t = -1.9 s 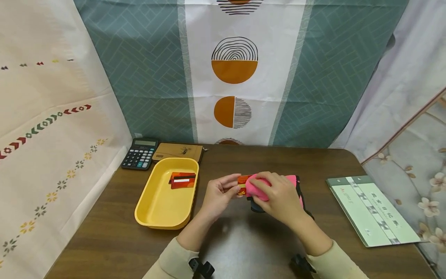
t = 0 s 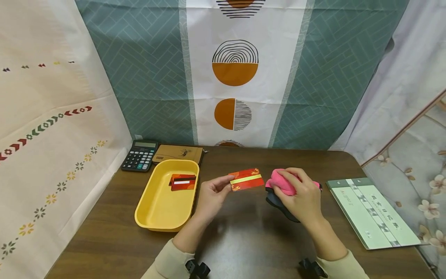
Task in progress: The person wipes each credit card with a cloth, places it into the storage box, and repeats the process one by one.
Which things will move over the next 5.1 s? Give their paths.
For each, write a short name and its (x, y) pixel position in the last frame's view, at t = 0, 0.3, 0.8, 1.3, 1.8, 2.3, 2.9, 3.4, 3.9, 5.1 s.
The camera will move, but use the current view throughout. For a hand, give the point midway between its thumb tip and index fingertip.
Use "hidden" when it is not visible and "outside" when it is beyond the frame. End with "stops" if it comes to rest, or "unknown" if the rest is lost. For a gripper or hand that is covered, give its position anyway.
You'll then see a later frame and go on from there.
pink and dark gray cloth: (286, 188) (283, 188) (277, 188) (265, 190) (267, 183) (263, 187) (275, 186) (275, 181) (274, 184) (271, 190)
left hand: (232, 182) (233, 185) (235, 185) (242, 189) (245, 189) (243, 190) (238, 185) (242, 188) (237, 186) (228, 186)
right hand: (274, 179) (271, 180) (263, 181) (250, 186) (252, 177) (246, 186) (260, 180) (261, 173) (262, 177) (257, 185)

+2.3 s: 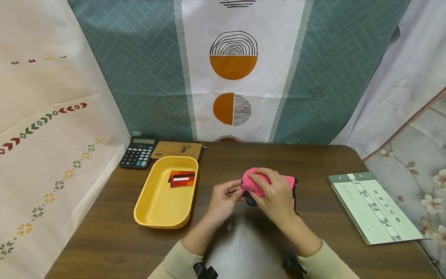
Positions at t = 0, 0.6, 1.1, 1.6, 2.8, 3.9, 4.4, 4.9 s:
red credit card: (246, 183) (246, 181) (248, 184) (245, 182) (240, 183) (183, 159) (181, 172) (182, 177)
pink and dark gray cloth: (263, 184) (275, 183) (275, 178) (274, 182) (271, 187) (279, 186) stops
left hand: (243, 187) (237, 182) (242, 185) (236, 184) (227, 183) (168, 159) (166, 170) (169, 175)
right hand: (246, 183) (260, 177) (261, 170) (262, 174) (256, 182) (266, 178) stops

